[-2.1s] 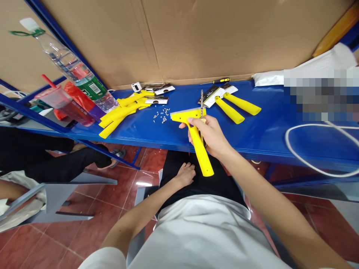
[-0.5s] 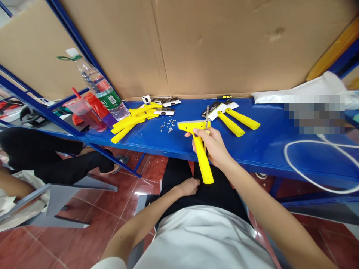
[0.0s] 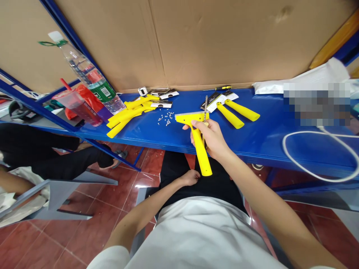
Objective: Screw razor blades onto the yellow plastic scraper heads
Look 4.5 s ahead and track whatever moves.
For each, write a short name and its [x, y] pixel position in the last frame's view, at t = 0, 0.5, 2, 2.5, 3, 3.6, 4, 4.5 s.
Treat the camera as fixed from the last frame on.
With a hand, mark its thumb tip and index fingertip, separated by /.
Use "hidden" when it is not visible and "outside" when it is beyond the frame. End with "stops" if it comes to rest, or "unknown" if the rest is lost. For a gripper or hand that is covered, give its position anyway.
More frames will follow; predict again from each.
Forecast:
yellow plastic scraper: [198, 140] [198, 139] [201, 140] [202, 134] [202, 133] [200, 135] stops
cream and black screwdriver: [205, 121] [206, 121] [206, 121] [210, 117] [213, 116] [211, 117] stops
left hand: [204, 180]/[203, 178] [200, 178]/[198, 178] [182, 127]/[191, 120] [183, 125]/[188, 111] [181, 135]/[180, 133] [185, 134]/[185, 135] [183, 134]/[180, 134] [181, 132]/[182, 128]
right hand: [189, 120]/[190, 124] [190, 120]/[191, 123] [190, 120]/[191, 126] [196, 117]/[194, 121] [197, 114]/[196, 120] [195, 115]/[193, 122] stops

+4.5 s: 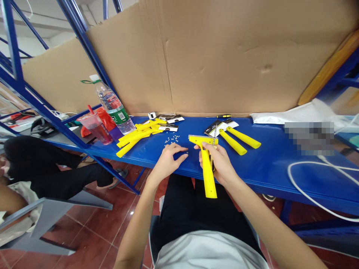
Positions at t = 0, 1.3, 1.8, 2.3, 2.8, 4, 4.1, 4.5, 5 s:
yellow plastic scraper: [206, 161] [204, 168] [205, 168] [208, 167] [207, 161] stops
cream and black screwdriver: [214, 144] [208, 149] [209, 149] [210, 147] stops
left hand: [187, 155]/[188, 151] [186, 148]/[188, 149] [186, 152]/[191, 152] [185, 154]/[190, 151] [173, 149]/[176, 144] [162, 144]/[164, 142] [160, 145]/[164, 144] [164, 147]/[165, 148] [161, 144]/[162, 146]
right hand: [199, 142]/[199, 148] [192, 149]/[192, 152] [193, 149]/[193, 152] [195, 148]/[194, 155] [199, 142]/[199, 149] [198, 143]/[197, 150] stops

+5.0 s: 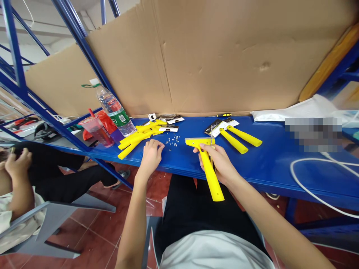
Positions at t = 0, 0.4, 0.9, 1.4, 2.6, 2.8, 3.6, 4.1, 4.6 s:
left hand: [162, 145]/[163, 147] [190, 137]/[192, 139] [202, 139]/[202, 142] [201, 143]/[212, 144] [195, 145]/[210, 144] [193, 145]/[211, 144] [191, 144]/[206, 144] [194, 147]/[205, 147] [196, 152]/[208, 148]

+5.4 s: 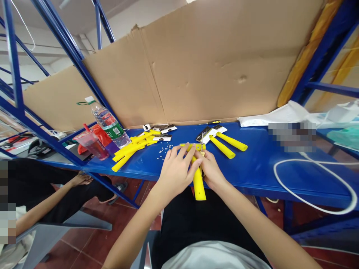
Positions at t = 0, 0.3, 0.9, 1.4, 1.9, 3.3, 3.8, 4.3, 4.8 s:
yellow plastic scraper: [196, 169] [195, 169] [193, 167] [183, 163] [133, 159] [167, 167] [169, 171] [159, 165] [123, 159]
cream and black screwdriver: [202, 153] [202, 154] [200, 156] [195, 159] [200, 152] [212, 141] [212, 146] [200, 145] [182, 158]
left hand: [197, 159]/[197, 147] [193, 159]/[198, 148] [192, 165]/[195, 147] [185, 164]/[191, 149] [132, 156]/[135, 143] [165, 165]/[167, 150] [167, 171]/[171, 154] [159, 165]/[157, 149] [124, 157]/[114, 142]
right hand: [190, 148]/[193, 153] [190, 148]/[194, 155] [187, 151]/[192, 157] [183, 156]/[186, 161] [189, 152]/[197, 151] [195, 152]/[206, 147] [192, 160]/[206, 151] [192, 149]/[201, 148] [183, 161]/[182, 157]

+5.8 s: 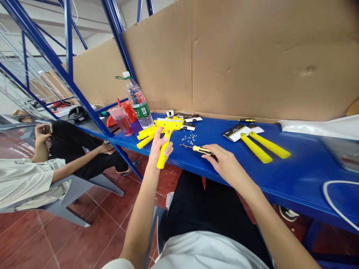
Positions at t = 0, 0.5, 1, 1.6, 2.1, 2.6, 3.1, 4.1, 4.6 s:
yellow plastic scraper: [166, 140] [166, 140] [171, 143] [196, 155] [196, 156] [196, 155] [197, 155] [201, 159] [201, 158]
cream and black screwdriver: [201, 150] [202, 149] [217, 143] [245, 137] [237, 142] [252, 145] [250, 144] [244, 144] [244, 144]
small silver screw: hidden [183, 145] [192, 136] [209, 130] [205, 136] hidden hidden hidden hidden
left hand: [169, 138]/[162, 122] [169, 139]/[164, 125] [173, 138]/[171, 131] [198, 149]/[200, 140] [199, 148]/[200, 139] [199, 148]/[199, 140] [199, 148]/[200, 139] [205, 152]/[209, 140] [206, 152]/[209, 140]
right hand: [204, 154]/[199, 149] [204, 153]/[201, 148] [220, 148]/[218, 142] [250, 144]/[249, 136] [240, 146]/[239, 139] [256, 144]/[256, 141] [255, 145]/[254, 140] [247, 144]/[246, 140] [247, 144]/[246, 140]

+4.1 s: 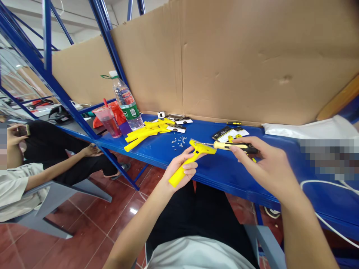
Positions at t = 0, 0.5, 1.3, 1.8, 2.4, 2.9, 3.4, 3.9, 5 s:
yellow plastic scraper: [190, 162] [189, 161] [189, 161] [190, 161] [191, 160] [192, 162] [196, 164] [197, 165] [202, 173]
cream and black screwdriver: [229, 147] [229, 147] [229, 147] [231, 148] [234, 147] [233, 149] [240, 150] [242, 151] [243, 149]
left hand: [193, 155]/[197, 143] [194, 155]/[197, 143] [193, 154]/[197, 143] [196, 155]/[195, 145] [196, 155]/[194, 144] [198, 156]/[196, 145] [204, 160]/[199, 148] [205, 162]/[201, 150] [211, 167]/[205, 155]
right hand: [232, 147]/[231, 143] [232, 148]/[231, 143] [233, 148]/[231, 144] [236, 151]/[233, 144] [238, 153]/[233, 146] [237, 154]/[233, 146] [245, 152]/[246, 141] [246, 150]/[253, 140] [234, 150]/[250, 127]

